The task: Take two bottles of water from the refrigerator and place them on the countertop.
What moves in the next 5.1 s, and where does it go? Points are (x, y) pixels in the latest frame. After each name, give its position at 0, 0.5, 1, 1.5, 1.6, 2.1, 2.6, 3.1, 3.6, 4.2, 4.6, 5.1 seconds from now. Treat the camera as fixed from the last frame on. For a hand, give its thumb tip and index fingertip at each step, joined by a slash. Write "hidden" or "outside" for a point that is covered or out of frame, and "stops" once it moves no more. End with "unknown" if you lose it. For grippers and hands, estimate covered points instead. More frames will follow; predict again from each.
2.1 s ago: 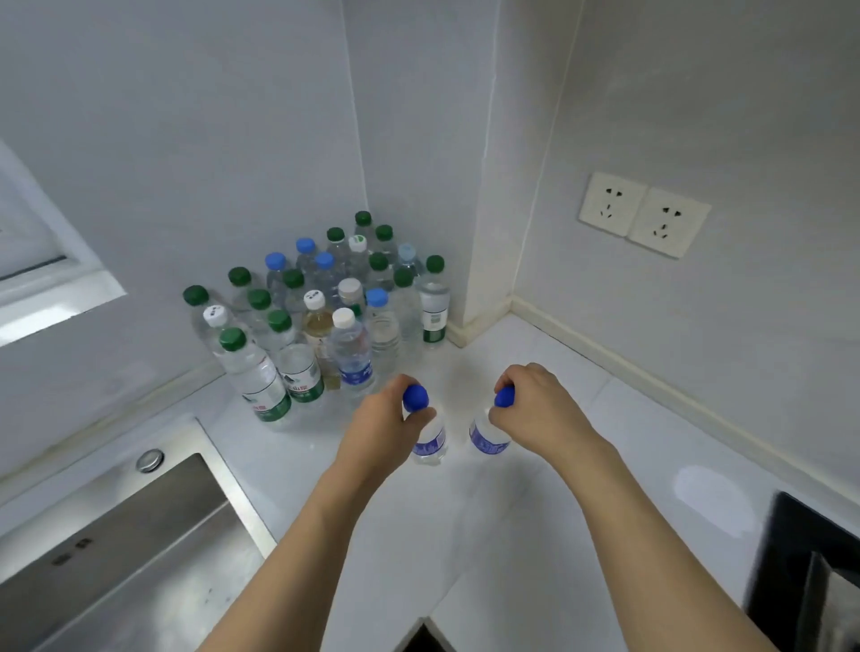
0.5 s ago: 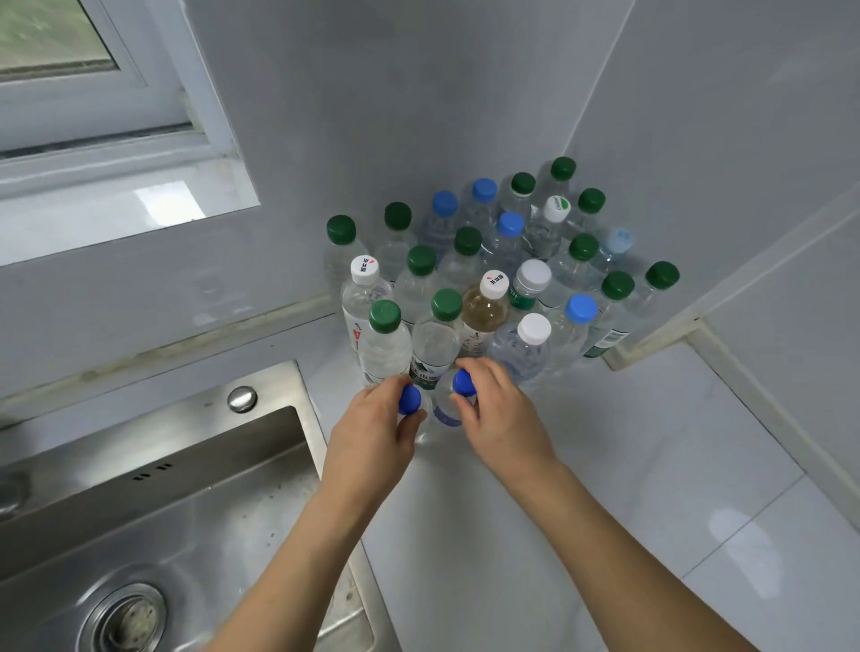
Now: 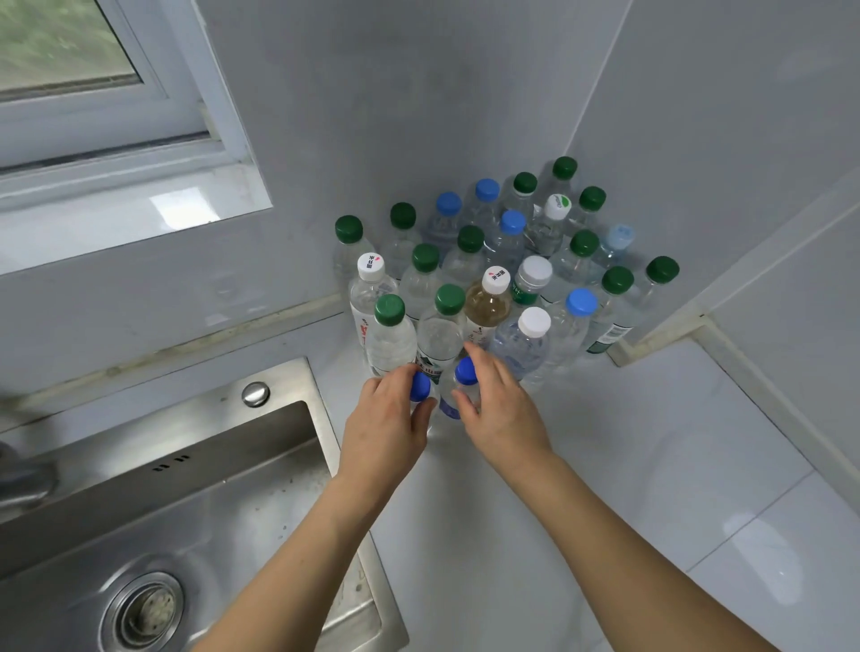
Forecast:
left hand: (431, 398)/(419, 372) (548, 460)/(544, 409) (802, 643)/(825, 602) outside outside unknown
right hand: (456, 387)/(465, 341) (605, 476)/(632, 423) outside outside unknown

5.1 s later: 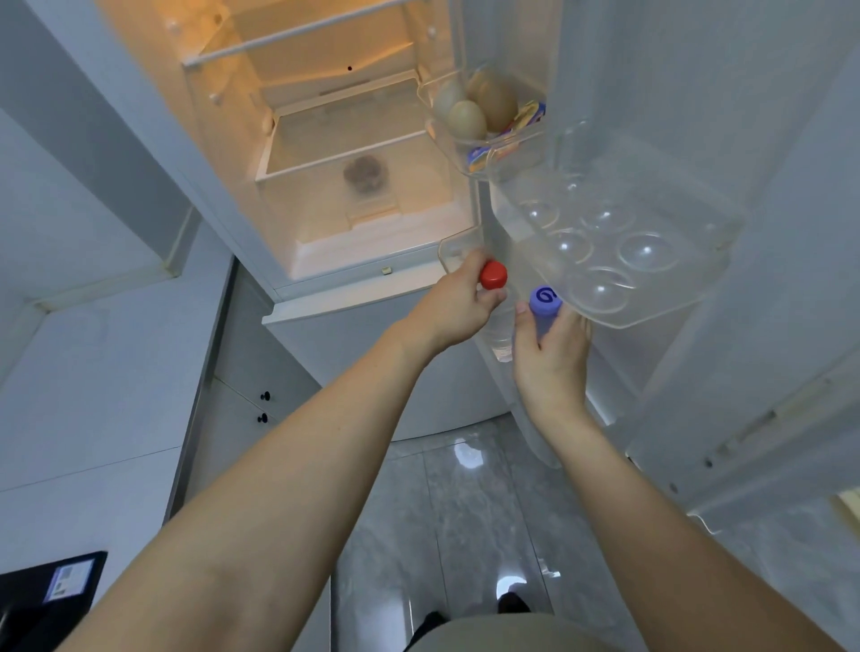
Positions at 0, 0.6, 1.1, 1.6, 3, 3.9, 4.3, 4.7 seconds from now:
red-capped clear water bottle: (499, 316) (499, 315) (396, 267) (264, 455) hidden hidden hidden hidden
purple-tinted water bottle: (540, 333) (539, 334) (480, 305) (344, 399) hidden hidden hidden hidden
left hand: (503, 289)/(495, 273) (500, 285)/(492, 276) (371, 258)/(353, 246) (239, 451)/(220, 442) unknown
right hand: (520, 308)/(541, 287) (523, 302)/(537, 285) (460, 294)/(473, 268) (295, 393)/(302, 368) unknown

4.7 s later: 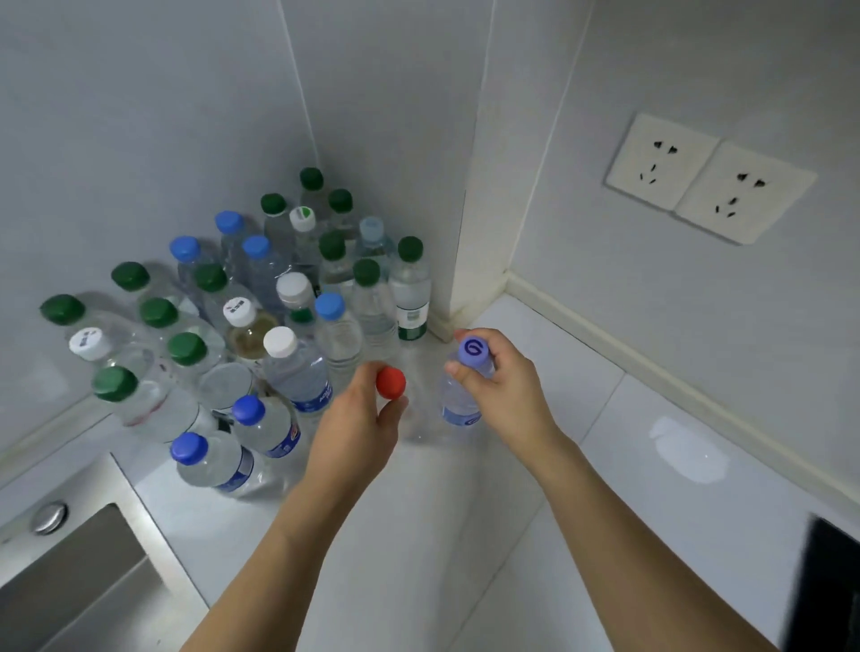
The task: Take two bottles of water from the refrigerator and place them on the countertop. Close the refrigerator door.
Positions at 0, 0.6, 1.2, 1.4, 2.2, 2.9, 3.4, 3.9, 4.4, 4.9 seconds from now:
red-capped clear water bottle: (399, 407) (383, 362) (389, 374) (401, 399) (496, 595) hidden hidden hidden hidden hidden
purple-tinted water bottle: (465, 386) (425, 347) (424, 350) (424, 350) (424, 350) hidden hidden hidden hidden hidden
left hand: (404, 393)/(390, 375) (396, 363)/(387, 347) (395, 371)/(385, 356) (413, 363)/(396, 321) outside unknown
right hand: (448, 360)/(456, 341) (407, 324)/(414, 303) (443, 326)/(459, 297) (523, 353)/(537, 321) outside unknown

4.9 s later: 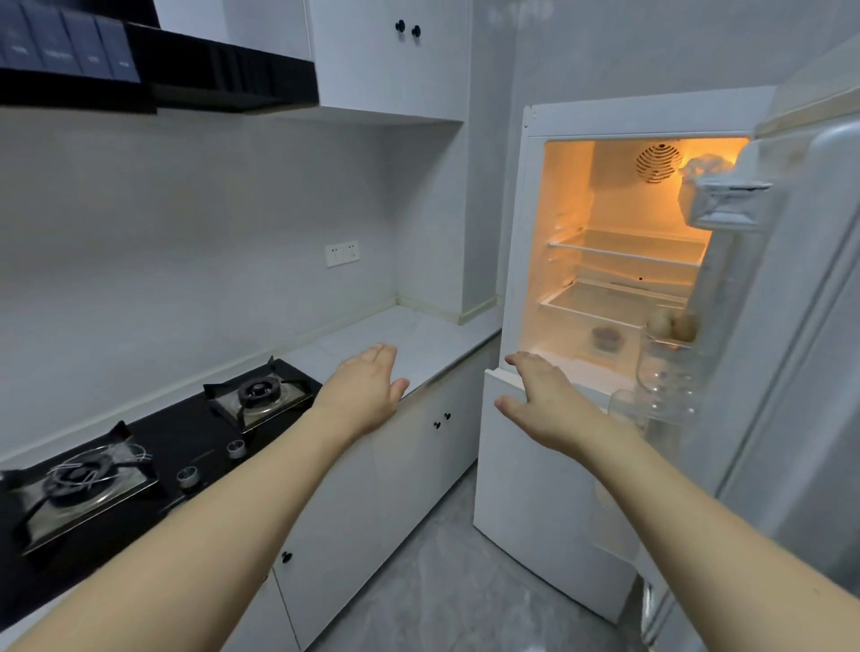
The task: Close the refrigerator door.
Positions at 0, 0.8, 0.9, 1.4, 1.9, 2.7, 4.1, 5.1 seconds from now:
white refrigerator door: (752, 356) (752, 356) (752, 356) (752, 356) (725, 347) (670, 320) (605, 274) (597, 252)
left hand: (403, 373)/(391, 347) (513, 392)/(472, 348) (563, 392)/(516, 333) outside outside (675, 351)/(702, 263) (517, 237)/(479, 208) (509, 209)/(484, 192)
right hand: (497, 392)/(507, 350) (637, 368)/(625, 302) (715, 342)/(701, 270) outside outside (725, 290)/(740, 221) (543, 239)/(549, 195) (545, 220)/(547, 186)

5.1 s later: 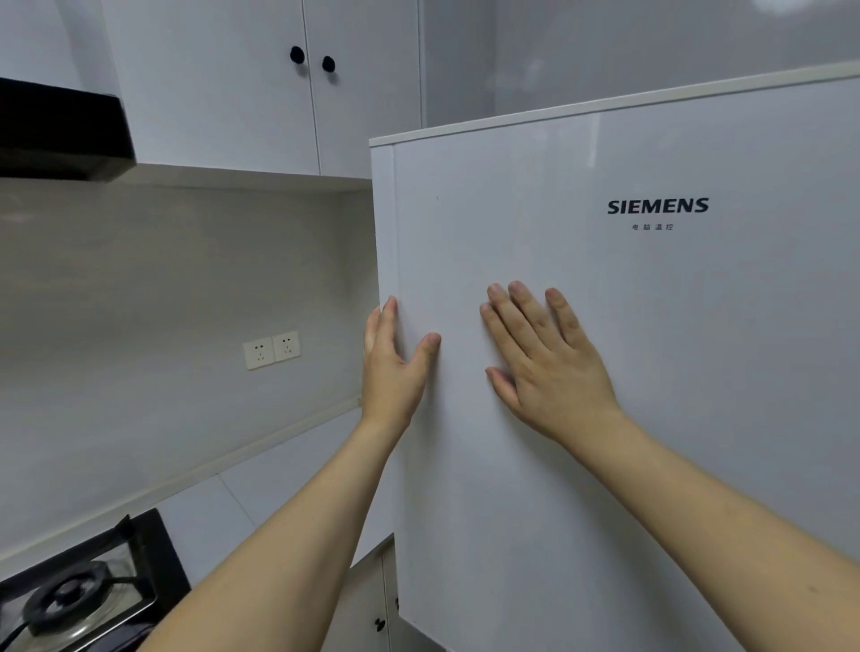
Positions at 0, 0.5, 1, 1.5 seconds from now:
white refrigerator door: (618, 383) (616, 357) (617, 344) (619, 345)
left hand: (433, 331)/(391, 298) (463, 315)/(429, 287) (477, 304)/(448, 283) (476, 307)/(449, 284)
right hand: (500, 357)/(498, 294) (518, 339)/(516, 284) (522, 332)/(520, 278) (522, 331)/(519, 278)

